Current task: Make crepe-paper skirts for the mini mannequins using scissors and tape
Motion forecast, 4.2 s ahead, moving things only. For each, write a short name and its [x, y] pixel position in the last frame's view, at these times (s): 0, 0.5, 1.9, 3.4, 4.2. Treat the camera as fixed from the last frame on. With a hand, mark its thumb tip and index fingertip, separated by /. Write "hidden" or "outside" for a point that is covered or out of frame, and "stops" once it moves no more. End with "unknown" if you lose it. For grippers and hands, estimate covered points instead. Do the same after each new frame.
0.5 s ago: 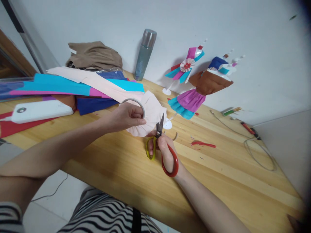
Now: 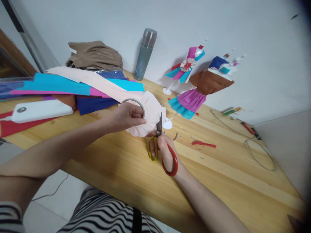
pale pink pleated crepe-paper skirt: [147, 115] [146, 116] [145, 116] [152, 123] [148, 119]
left hand: [146, 122]/[137, 123] [146, 122]/[138, 124] [145, 121]/[139, 124] [150, 116]/[146, 125] [148, 118]/[140, 124]

